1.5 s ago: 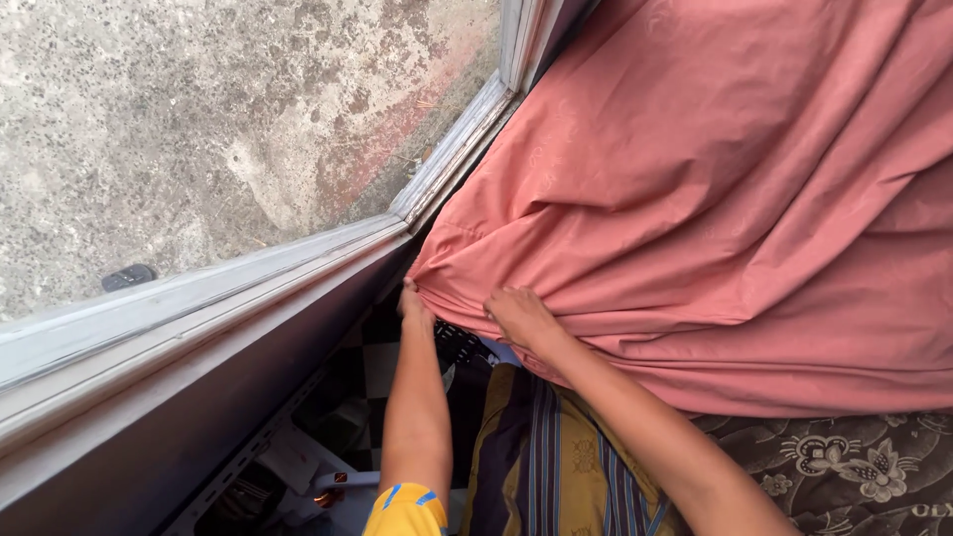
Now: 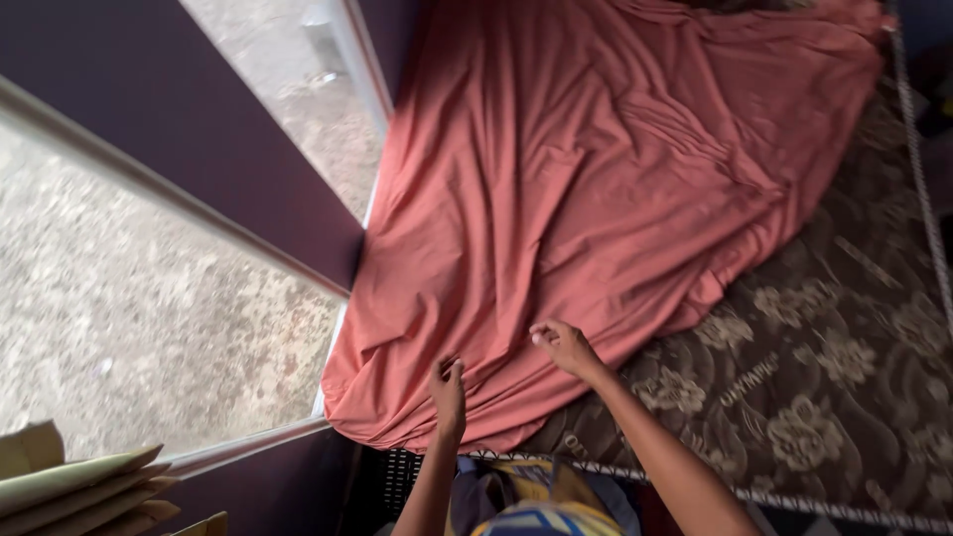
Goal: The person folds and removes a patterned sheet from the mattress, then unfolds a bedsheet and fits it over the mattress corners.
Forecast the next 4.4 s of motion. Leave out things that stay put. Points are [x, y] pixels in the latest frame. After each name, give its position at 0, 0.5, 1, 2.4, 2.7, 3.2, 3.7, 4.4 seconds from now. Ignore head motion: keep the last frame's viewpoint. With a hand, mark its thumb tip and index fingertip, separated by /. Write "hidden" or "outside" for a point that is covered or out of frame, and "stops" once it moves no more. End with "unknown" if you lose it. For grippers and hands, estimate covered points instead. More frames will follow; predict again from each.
salmon pink bedsheet: [588, 186] [588, 186] [601, 171] [774, 205] [774, 223] [767, 202] [833, 179] [781, 214]
left hand: [457, 360]/[455, 353] [471, 358]/[471, 356] [485, 364]/[474, 355] [663, 333]/[658, 337] [646, 298]/[649, 309] [603, 256]/[609, 254] [779, 360]/[791, 365] [691, 310]/[653, 323]
right hand: [535, 336]/[535, 330] [590, 337]/[588, 333] [626, 322]/[623, 318] [793, 397]/[762, 398] [862, 431]/[832, 435] outside [815, 373]/[782, 410] [877, 457]/[836, 441]

